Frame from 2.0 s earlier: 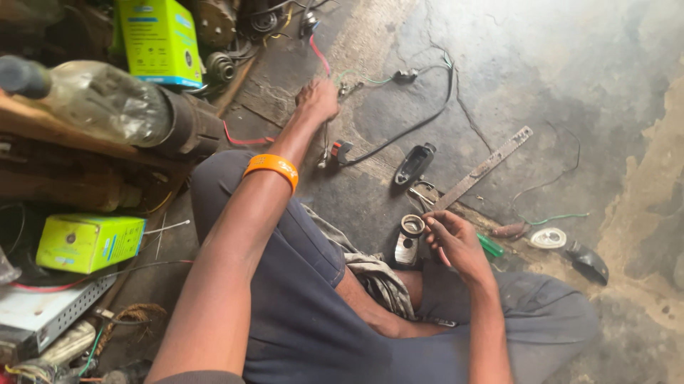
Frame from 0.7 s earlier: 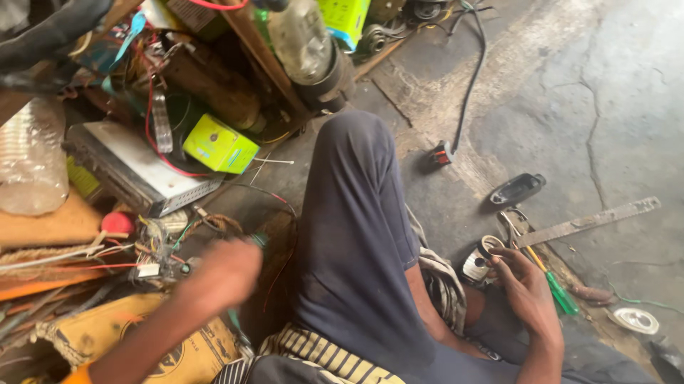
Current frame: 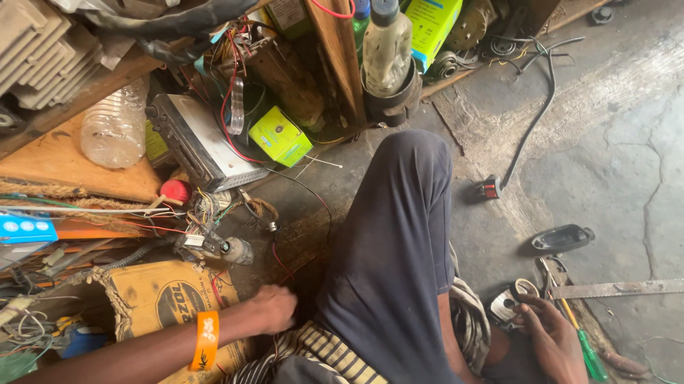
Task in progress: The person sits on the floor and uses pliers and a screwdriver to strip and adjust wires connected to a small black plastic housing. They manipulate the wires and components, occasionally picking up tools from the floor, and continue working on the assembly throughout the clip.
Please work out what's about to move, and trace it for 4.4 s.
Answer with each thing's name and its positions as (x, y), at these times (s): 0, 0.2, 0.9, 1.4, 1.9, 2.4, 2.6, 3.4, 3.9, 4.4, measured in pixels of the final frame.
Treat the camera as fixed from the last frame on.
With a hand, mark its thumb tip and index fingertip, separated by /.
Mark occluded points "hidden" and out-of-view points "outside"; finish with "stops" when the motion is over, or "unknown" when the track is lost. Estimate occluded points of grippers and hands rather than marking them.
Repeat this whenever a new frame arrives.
small tape roll ring: (525, 289) (525, 289) (525, 289) (537, 288) (549, 286) (547, 279) (540, 280) (536, 290) (528, 293) (503, 300)
left hand: (286, 317)/(280, 313) (281, 323)/(278, 319) (319, 289)/(322, 280) (522, 300)/(535, 285) (554, 292)/(555, 270) (551, 270)/(562, 278) (544, 273)/(554, 280) (526, 310)/(548, 299) (529, 317)/(529, 292) (495, 312)/(516, 286)
right hand: (525, 309)/(520, 297) (524, 309)/(521, 298) (527, 310)/(527, 299) (524, 310)/(535, 299) (539, 311)/(545, 296) (569, 321)/(568, 308) (558, 316)/(566, 303) (550, 311)/(547, 306) (543, 313)/(544, 310) (585, 327)/(586, 326)

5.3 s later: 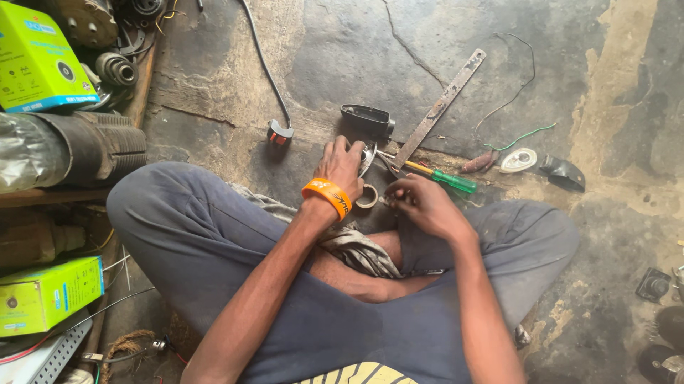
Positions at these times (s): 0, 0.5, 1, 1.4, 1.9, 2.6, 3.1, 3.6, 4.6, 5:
small tape roll ring: (366, 196) (366, 196) (366, 196) (366, 196) (366, 196) (366, 196) (366, 196) (323, 97) (335, 84) (335, 84)
chrome lamp reflector: (366, 158) (366, 159) (387, 165) (394, 178) (345, 133) (327, 101) (279, 67) stops
black plastic lamp housing: (367, 118) (367, 118) (367, 118) (367, 118) (367, 118) (372, 105) (304, 65) stops
small metal bulb holder: (391, 201) (391, 201) (391, 201) (391, 201) (391, 201) (391, 201) (391, 201) (389, 196) (362, 97) (362, 97)
black and red switch with cable: (279, 134) (279, 134) (279, 134) (279, 134) (279, 134) (279, 134) (279, 134) (279, 134) (370, 160) (381, 139)
left hand: (356, 179)/(359, 148) (360, 178)/(354, 148) (378, 184)/(385, 156) (380, 200)/(393, 168) (340, 151)/(331, 132) (352, 113)/(360, 102) (361, 148)/(355, 138) (330, 123)/(313, 82) (366, 174)/(370, 155) (388, 146)/(384, 145)
right hand: (398, 203)/(391, 191) (400, 187)/(412, 197) (414, 171)/(409, 166) (417, 173)/(408, 164) (415, 174)/(407, 167) (414, 175)/(409, 167) (412, 175)/(410, 169) (384, 203)/(383, 194) (417, 163)/(409, 157) (412, 162)/(406, 153)

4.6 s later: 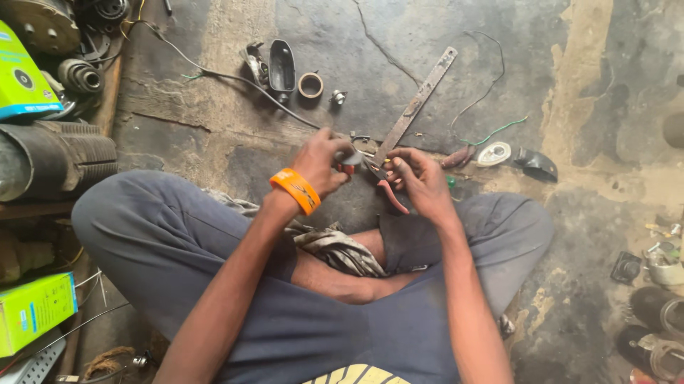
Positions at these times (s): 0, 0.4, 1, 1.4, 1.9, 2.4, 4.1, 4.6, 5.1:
black and red switch with cable: (348, 160) (358, 138) (364, 163) (364, 160) (436, 278) hidden hidden hidden hidden
small dark connector piece: hidden (151, 79) (151, 79) (151, 79) (258, 128) hidden (333, 222) stops
left hand: (346, 174)/(348, 155) (366, 146)/(363, 144) (365, 149)/(372, 148) (373, 152)/(373, 152) (445, 302)/(450, 294) (453, 377)/(472, 371) unknown
right hand: (395, 161)/(388, 155) (390, 161)/(385, 152) (370, 180)/(372, 169) (371, 180)/(371, 171) (367, 184)/(361, 168) (322, 232)/(318, 218) (381, 179)/(370, 161) (485, 142)/(479, 126) (466, 149)/(481, 114)

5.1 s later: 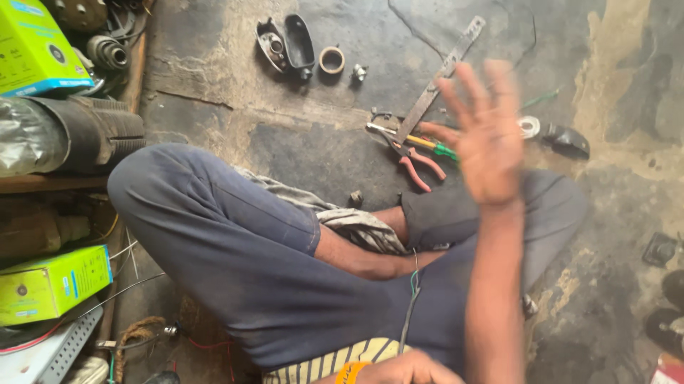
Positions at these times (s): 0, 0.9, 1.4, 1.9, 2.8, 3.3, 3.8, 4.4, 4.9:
green and yellow screwdriver: (438, 148) (438, 148) (440, 144) (450, 135) (404, 169) (400, 173) (399, 173) (402, 176) (410, 179)
small metal switch clamp: hidden (359, 132) (359, 134) (346, 132) (338, 131) (340, 130) stops
right hand: (497, 120)/(513, 83) (403, 165)/(418, 155) (442, 167)/(449, 147) (462, 149)/(464, 143) (426, 195)/(420, 177) (417, 196)/(415, 178) (421, 192)/(414, 177) (421, 194)/(412, 181) (419, 196)/(406, 185)

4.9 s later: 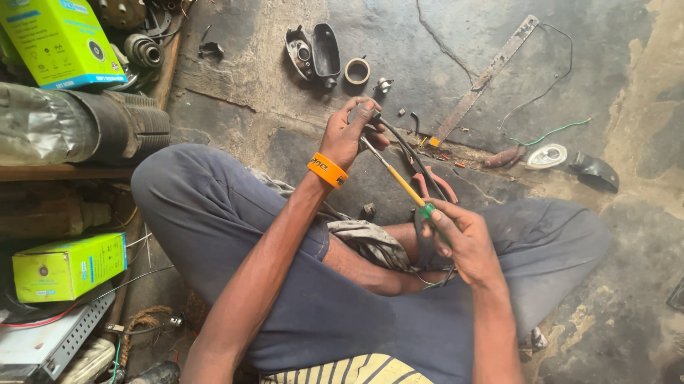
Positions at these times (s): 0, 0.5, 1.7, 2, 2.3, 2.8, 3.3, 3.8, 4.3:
black and red switch with cable: (363, 119) (362, 120) (363, 118) (365, 118) (363, 118) (365, 118) (366, 118) (366, 118) (378, 121)
green and yellow screwdriver: (426, 209) (429, 203) (439, 197) (443, 196) (441, 197) (444, 195) (444, 197) (446, 197) (424, 225)
left hand: (369, 105)/(377, 111) (355, 105)/(369, 102) (359, 108)/(370, 106) (361, 110)/(372, 109) (360, 110)/(372, 110) (362, 110)/(373, 111) (362, 109)/(373, 111) (362, 109)/(373, 109) (377, 114)/(388, 107)
right hand: (433, 214)/(421, 201) (454, 200)/(436, 201) (458, 203)/(444, 195) (462, 208)/(454, 193) (460, 207)/(451, 195) (461, 208)/(455, 196) (462, 211)/(457, 197) (460, 213)/(460, 194) (431, 224)/(420, 206)

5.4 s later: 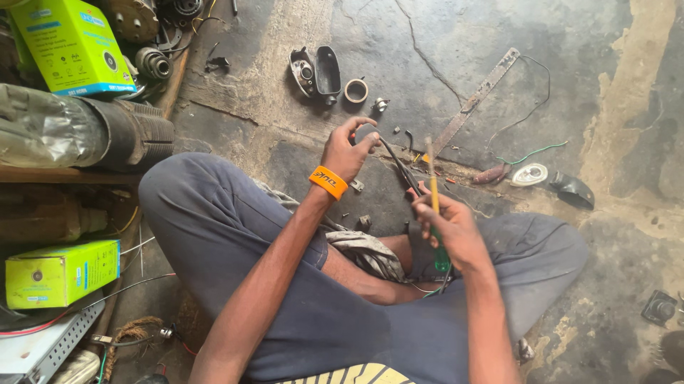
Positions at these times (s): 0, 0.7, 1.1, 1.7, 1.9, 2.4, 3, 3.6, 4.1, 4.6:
black and red switch with cable: (366, 134) (360, 130) (360, 129) (342, 131) (346, 133) (353, 135) (354, 137) (355, 139) (360, 139) (353, 152)
green and yellow screwdriver: (436, 215) (377, 218) (379, 196) (419, 209) (416, 204) (421, 202) (422, 199) (421, 200) (425, 204) (413, 207)
left hand: (376, 135)/(377, 126) (372, 128)/(370, 121) (370, 124)/(371, 120) (336, 116)/(345, 118) (337, 115)/(351, 119) (346, 117)/(361, 124) (349, 118)/(365, 124) (351, 118)/(368, 127) (360, 121)/(371, 133) (356, 139)/(360, 150)
right hand: (418, 209)/(411, 206) (351, 222)/(348, 214) (362, 203)/(360, 187) (417, 220)/(407, 187) (413, 216)/(403, 185) (418, 213)/(410, 183) (420, 207)/(412, 181) (423, 204)/(412, 181) (431, 202)/(409, 189) (407, 213)/(399, 185)

